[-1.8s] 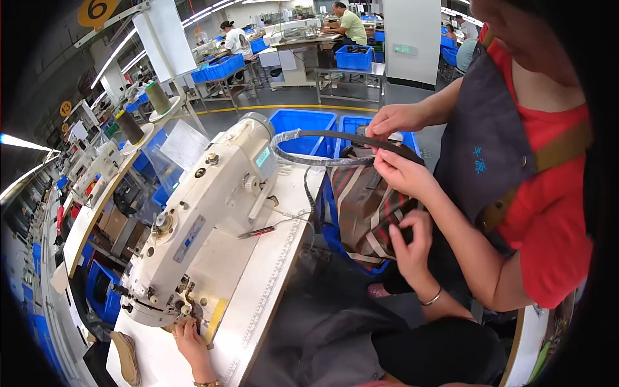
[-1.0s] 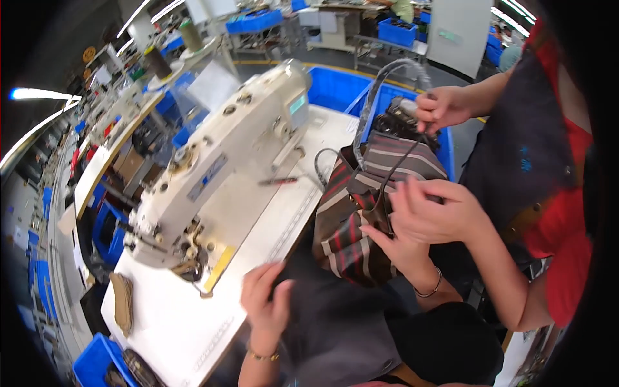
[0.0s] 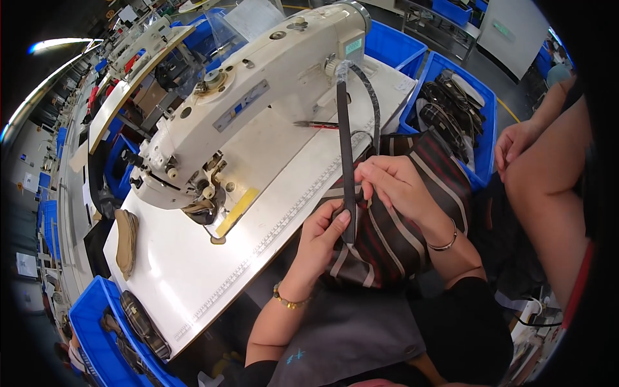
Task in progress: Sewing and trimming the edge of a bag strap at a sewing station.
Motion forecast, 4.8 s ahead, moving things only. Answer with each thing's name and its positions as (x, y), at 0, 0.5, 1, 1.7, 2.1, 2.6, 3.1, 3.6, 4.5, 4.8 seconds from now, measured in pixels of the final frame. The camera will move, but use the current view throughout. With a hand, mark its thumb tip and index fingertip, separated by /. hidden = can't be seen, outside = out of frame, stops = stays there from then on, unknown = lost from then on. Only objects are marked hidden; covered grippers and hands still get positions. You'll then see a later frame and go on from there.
left hand: (347, 212)/(357, 202) (350, 211)/(357, 204) (352, 210)/(352, 196) (350, 212)/(347, 193) (353, 218)/(350, 200) (350, 217)/(351, 199) (348, 215)/(352, 199) (349, 216)/(352, 203) (349, 226)/(353, 210) (342, 230)/(350, 213)
right hand: (365, 167)/(356, 181) (358, 189)/(355, 194) (362, 191)/(356, 195) (358, 192)/(353, 193) (361, 194)/(362, 196) (360, 199)/(361, 204) (360, 196)/(359, 202) (359, 202)/(358, 205) (378, 206)/(379, 208) (405, 158)/(407, 152)

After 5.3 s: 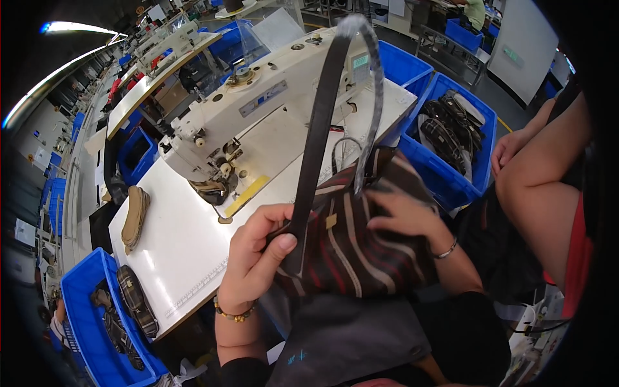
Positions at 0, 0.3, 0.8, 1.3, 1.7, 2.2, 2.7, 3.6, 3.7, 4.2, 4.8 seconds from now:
striped brown bag with dark straps: (356, 232) (329, 256) (329, 273) (323, 266) (312, 266) (306, 275) stops
red-handled thread snips: (335, 128) (335, 128) (335, 128) (335, 128) (323, 125) (336, 227) (310, 246) (312, 247) (311, 247) (317, 250) (323, 256)
left hand: (295, 240)/(302, 214) (334, 300)/(343, 288) (287, 297)/(294, 287) (279, 272)/(286, 268) (286, 252)/(292, 249) (294, 253)/(299, 249) (294, 254)/(301, 251) stops
right hand: (370, 225)/(367, 192) (337, 295)/(330, 271) (311, 317)/(305, 300) (340, 226)/(339, 223) (328, 129)/(331, 121) (328, 232)/(316, 217) (317, 250)/(303, 235) (313, 253)/(315, 240) (314, 253)/(315, 241) (317, 252)/(310, 240) (322, 263)/(315, 248)

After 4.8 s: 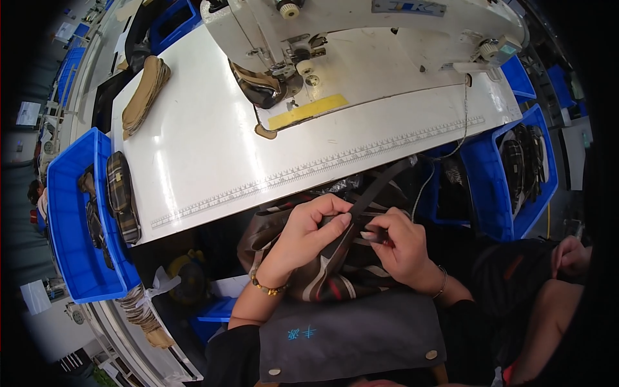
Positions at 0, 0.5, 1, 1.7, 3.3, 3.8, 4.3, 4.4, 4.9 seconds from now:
red-handled thread snips: (373, 235) (369, 224) (368, 220) (373, 234) (373, 221) (378, 220) (389, 231) (387, 232) (379, 250)
left hand: (348, 219)/(354, 214) (347, 218)/(354, 214) (346, 217)/(354, 213) (348, 219)/(356, 215) (354, 223)/(361, 214) (356, 229)/(364, 218) (360, 231)/(366, 220) (361, 232)/(366, 220) (361, 227)/(365, 216)
right hand: (366, 241)/(371, 224) (367, 230)/(375, 218) (368, 227)/(374, 217) (369, 226)/(372, 213) (376, 227)/(373, 203) (369, 228)/(368, 201) (378, 223)/(384, 212) (376, 225)/(382, 216) (374, 247)/(376, 238)

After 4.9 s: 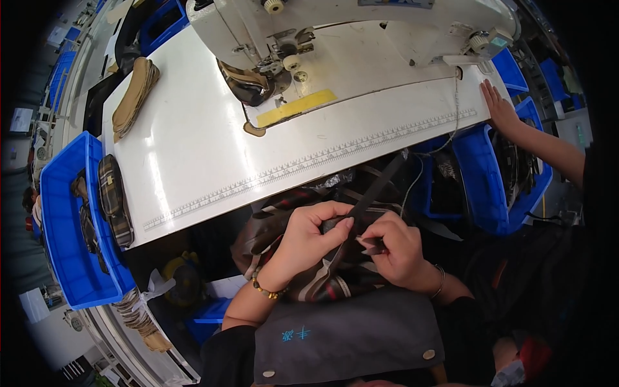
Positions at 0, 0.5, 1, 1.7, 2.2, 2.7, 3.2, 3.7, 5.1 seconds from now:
striped brown bag with dark straps: (339, 253) (341, 253) (341, 253) (341, 254) (340, 253) (340, 253) (340, 253) (339, 253) (351, 247)
red-handled thread snips: (372, 245) (372, 219) (374, 219) (371, 220) (368, 220) (367, 225) (364, 226) (370, 220) (415, 160)
right hand: (367, 243)/(368, 233) (371, 223)/(378, 209) (378, 223)/(384, 210) unknown

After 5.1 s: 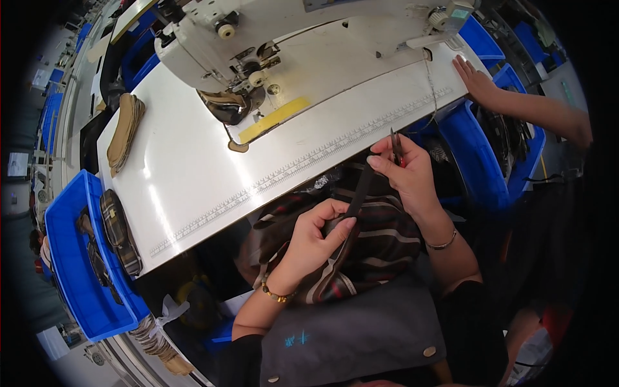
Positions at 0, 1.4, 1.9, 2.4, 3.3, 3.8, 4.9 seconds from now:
striped brown bag with dark straps: (346, 244) (342, 237) (343, 241) (341, 254) (336, 253) (336, 252) (345, 244)
red-handled thread snips: (396, 148) (358, 131) (354, 137) (370, 134) (370, 205) (350, 217) (380, 164)
left hand: (355, 224)/(356, 213) (349, 219)/(351, 204) (348, 207)/(346, 204) (354, 235)/(361, 202) (355, 236)/(337, 186) (353, 237)/(339, 187) (350, 221)/(355, 214)
right hand: (371, 160)/(372, 151) (337, 153)/(347, 144) (335, 157)/(345, 147) (345, 156)/(358, 146) (356, 210)/(363, 183) (358, 223)/(358, 210) (369, 180)/(375, 181)

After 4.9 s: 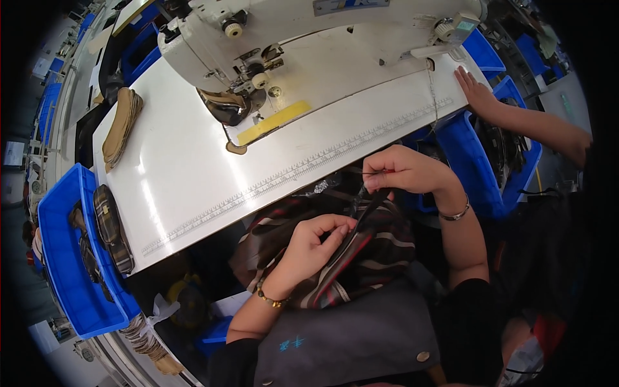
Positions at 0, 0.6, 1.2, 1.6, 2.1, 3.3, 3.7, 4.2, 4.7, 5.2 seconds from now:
red-handled thread snips: (377, 173) (400, 221) (380, 246) (381, 248) (420, 199) (389, 173) (361, 176) (377, 198) (369, 215) (367, 215)
left hand: (346, 228)/(350, 221) (346, 218)/(359, 206) (345, 218)/(358, 204) (345, 218)/(358, 203) (337, 223)/(349, 206) (346, 237)/(348, 220) (348, 242)/(352, 223) (343, 233)/(343, 218) (344, 235)/(346, 218) unknown
right hand: (366, 189)/(372, 190) (386, 206)/(382, 192) (378, 230)/(367, 208) (379, 229)/(371, 210) (402, 194)/(395, 188) (364, 177)/(366, 190) (343, 184)/(346, 195) (370, 205)/(376, 193) (361, 220)/(369, 205) (358, 220)/(367, 205)

